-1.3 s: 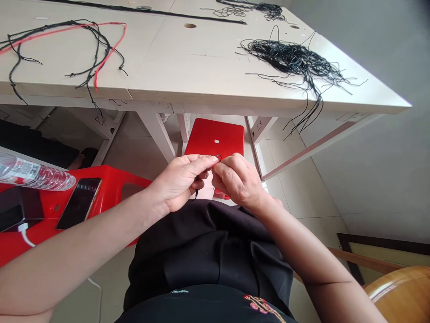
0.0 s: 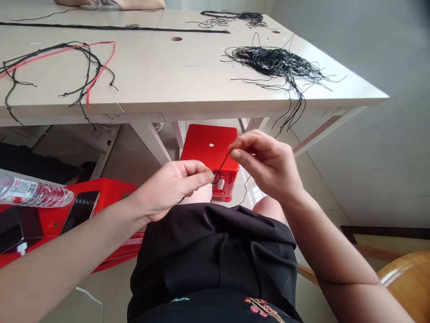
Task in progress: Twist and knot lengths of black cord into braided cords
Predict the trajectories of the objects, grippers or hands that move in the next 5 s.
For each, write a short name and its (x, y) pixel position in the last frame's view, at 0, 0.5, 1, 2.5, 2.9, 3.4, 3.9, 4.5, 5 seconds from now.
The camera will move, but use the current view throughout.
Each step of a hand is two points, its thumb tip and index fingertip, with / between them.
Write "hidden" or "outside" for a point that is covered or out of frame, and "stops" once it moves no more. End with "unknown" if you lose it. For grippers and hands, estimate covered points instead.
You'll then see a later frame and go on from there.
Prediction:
black cord being knotted: (218, 176) (215, 162) (213, 166) (218, 174) (223, 176) (202, 165) (207, 167) stops
left hand: (218, 175)/(212, 183) (215, 160)/(208, 166) (211, 165)/(210, 165) (215, 169)/(214, 170) (217, 171)/(216, 172) (191, 157)/(191, 157) (201, 160)/(201, 161) (205, 161)/(205, 164) (206, 161)/(205, 165)
right hand: (232, 155)/(232, 157) (215, 167)/(216, 172) (207, 176)/(213, 180) (221, 182)/(223, 185) (234, 180)/(242, 184) (301, 197)/(297, 180) (216, 192)/(219, 190) (217, 184)/(214, 186) (215, 179)/(211, 181)

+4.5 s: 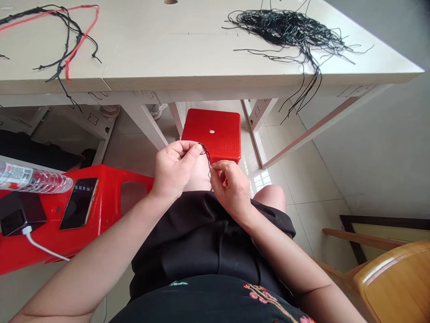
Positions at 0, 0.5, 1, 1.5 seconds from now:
left hand: (202, 145)/(201, 148) (202, 145)/(202, 149) (205, 150)/(204, 152) (210, 149)/(207, 153)
right hand: (214, 171)/(212, 173) (213, 165)/(209, 167) (203, 168)/(198, 173) (209, 153)/(206, 155)

